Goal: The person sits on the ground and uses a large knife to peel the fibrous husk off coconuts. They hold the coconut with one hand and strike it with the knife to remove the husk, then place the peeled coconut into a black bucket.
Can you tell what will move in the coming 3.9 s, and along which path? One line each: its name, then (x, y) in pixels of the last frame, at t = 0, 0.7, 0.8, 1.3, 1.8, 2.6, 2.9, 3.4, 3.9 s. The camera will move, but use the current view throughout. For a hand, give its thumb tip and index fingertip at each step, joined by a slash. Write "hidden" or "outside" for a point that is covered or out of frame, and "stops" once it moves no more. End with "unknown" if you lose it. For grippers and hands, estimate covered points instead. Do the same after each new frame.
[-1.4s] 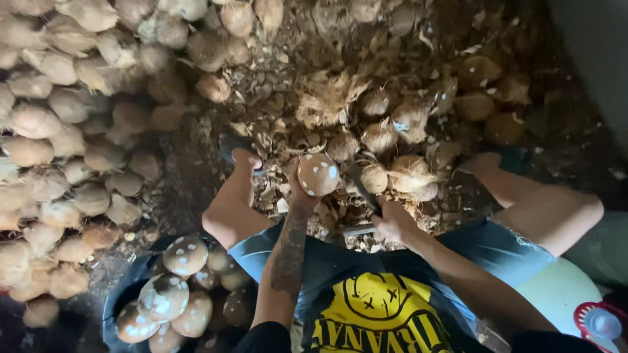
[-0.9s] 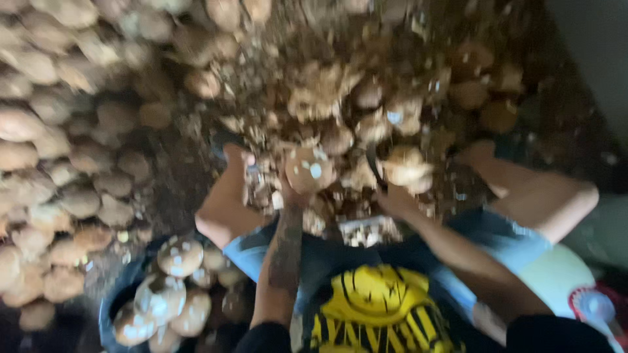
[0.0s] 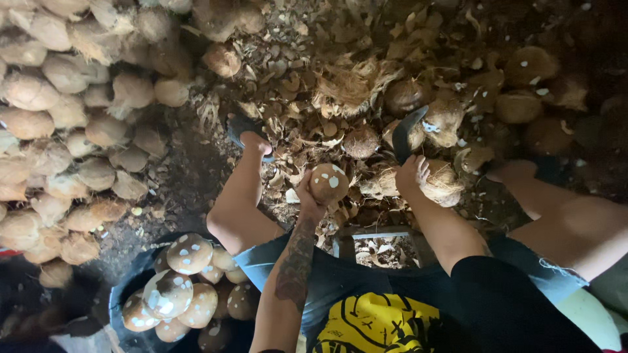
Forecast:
peeled brown coconut with white spots: (328, 183) (327, 176) (318, 175) (194, 260) outside (186, 346) (187, 352) (187, 352) hidden
left hand: (309, 171)/(321, 172) (309, 161)/(318, 158) (295, 155)/(310, 150) (148, 317)/(180, 273) outside outside outside (234, 200)/(251, 186) (257, 191)/(245, 176)
right hand: (395, 166)/(414, 158) (337, 172)/(343, 159) (315, 184)/(318, 157) (216, 286)/(182, 246) (202, 352)/outside outside/(172, 346) (204, 334)/(175, 338) (348, 158)/(346, 130) (334, 149)/(330, 117)

